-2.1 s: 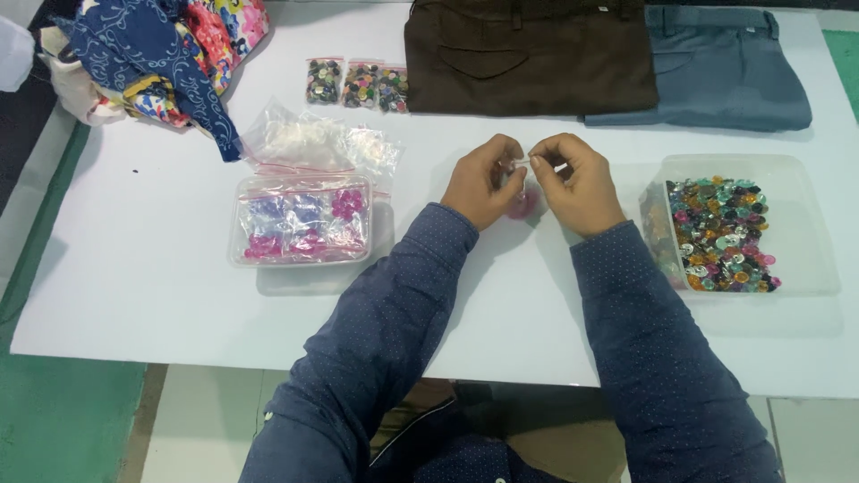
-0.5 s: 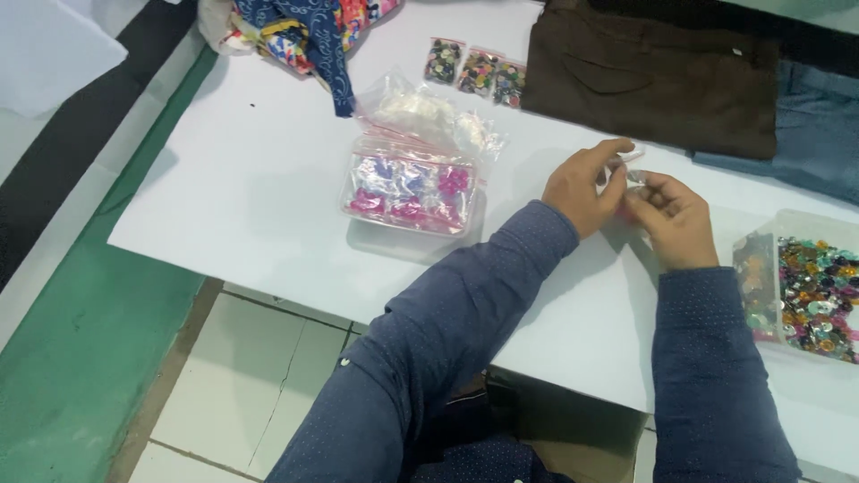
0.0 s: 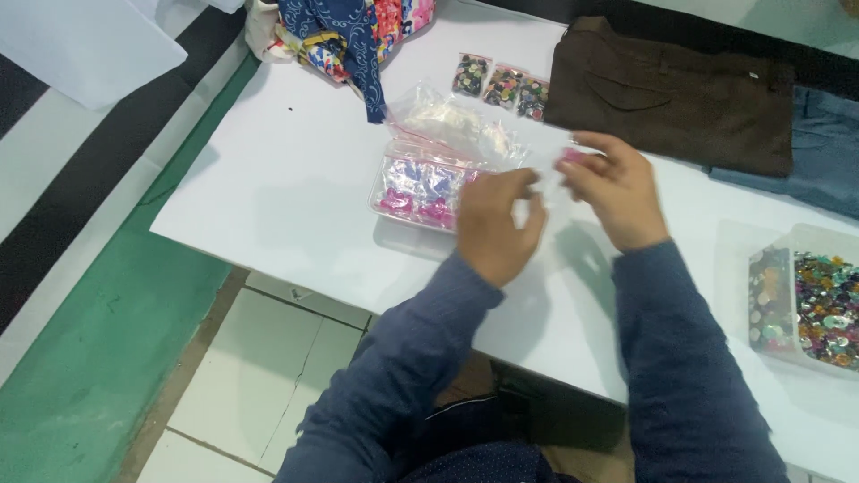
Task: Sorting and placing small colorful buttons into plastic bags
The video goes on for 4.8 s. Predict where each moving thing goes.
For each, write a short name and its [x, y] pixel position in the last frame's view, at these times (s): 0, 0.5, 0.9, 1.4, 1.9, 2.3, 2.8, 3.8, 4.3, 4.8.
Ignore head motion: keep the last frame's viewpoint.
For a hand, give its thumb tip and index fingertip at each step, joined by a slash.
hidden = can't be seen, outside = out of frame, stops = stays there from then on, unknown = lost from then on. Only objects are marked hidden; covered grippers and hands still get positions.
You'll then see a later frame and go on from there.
small plastic bag of pink buttons: [568, 164] [448, 170] stops
left hand: [536, 201]/[540, 179] [450, 218]/[433, 198] [474, 223]/[452, 197] [614, 232]/[621, 190] [671, 233]/[685, 207] [830, 318]/outside [842, 311]/[839, 297] [823, 287]/[837, 275] [827, 288]/[833, 276] [833, 287]/[836, 277]
right hand: [562, 169]/[572, 140] [449, 161]/[447, 142] [471, 177]/[464, 153] [636, 203]/[667, 169] [657, 261]/[658, 257] outside outside [829, 309]/[812, 297] [837, 312]/[835, 308] outside

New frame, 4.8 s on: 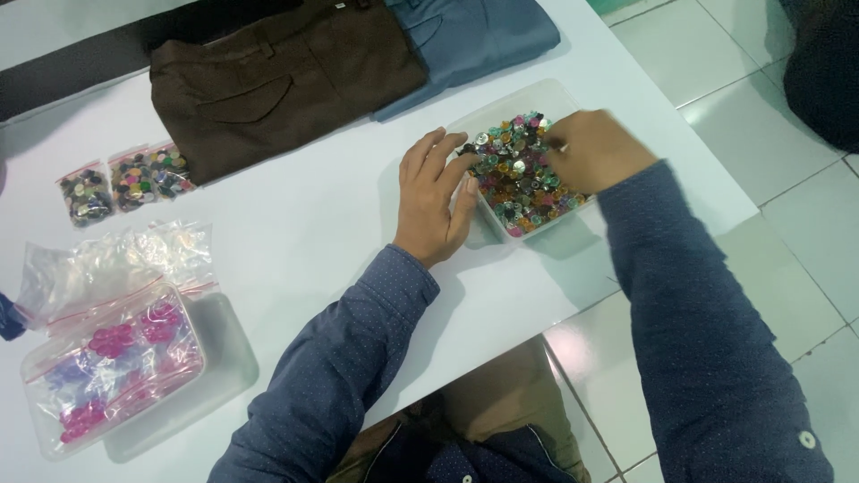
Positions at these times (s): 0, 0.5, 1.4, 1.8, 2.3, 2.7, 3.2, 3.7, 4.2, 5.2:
pink button: hidden hidden hidden hidden hidden [474, 148] [321, 213] [313, 221] [322, 222] [318, 228]
pink button: hidden hidden hidden hidden [524, 131] [484, 145] [330, 199] [326, 214] [329, 222] [333, 221]
left hand: [471, 182]/[477, 163] [471, 180]/[477, 162] [525, 157]/[530, 133] [508, 153]/[518, 135] [498, 148]/[505, 138] [468, 160]/[472, 145] [320, 220]/[319, 208] [312, 230]/[314, 220] [316, 231]/[313, 220] [408, 214]/[419, 194]
right hand: [551, 152]/[546, 148] [543, 156]/[528, 142] [540, 138]/[531, 104] [539, 149]/[515, 135] [535, 138]/[524, 122] [490, 152]/[476, 131] [334, 208]/[318, 197] [323, 222]/[313, 206] [321, 227]/[314, 211] [549, 199]/[545, 198]

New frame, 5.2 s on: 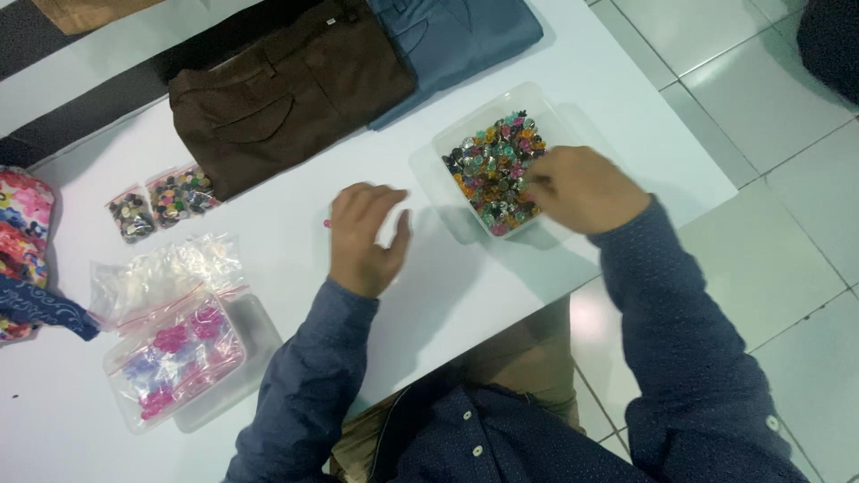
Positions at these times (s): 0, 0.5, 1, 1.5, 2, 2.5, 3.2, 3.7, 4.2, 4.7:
pink button: hidden hidden hidden hidden hidden [480, 146] [493, 152] [469, 153] [332, 231] [327, 236]
pink button: hidden hidden hidden hidden hidden hidden [509, 135] [477, 153] [349, 223] [332, 232]
left hand: [401, 212]/[409, 195] [490, 181]/[491, 177] [488, 167]/[486, 160] [492, 163]/[495, 151] [519, 151]/[525, 130] [489, 146]/[493, 137] [482, 154]/[489, 143] [471, 162]/[472, 148] [333, 235]/[330, 225] [330, 240]/[323, 232]
right hand: [528, 188]/[527, 186] [542, 179]/[535, 172] [520, 142]/[515, 127] [546, 146]/[531, 138] [546, 151]/[521, 114] [533, 153]/[516, 137] [519, 143]/[505, 124] [474, 157]/[460, 137] [355, 225]/[345, 218] [333, 236]/[334, 229]

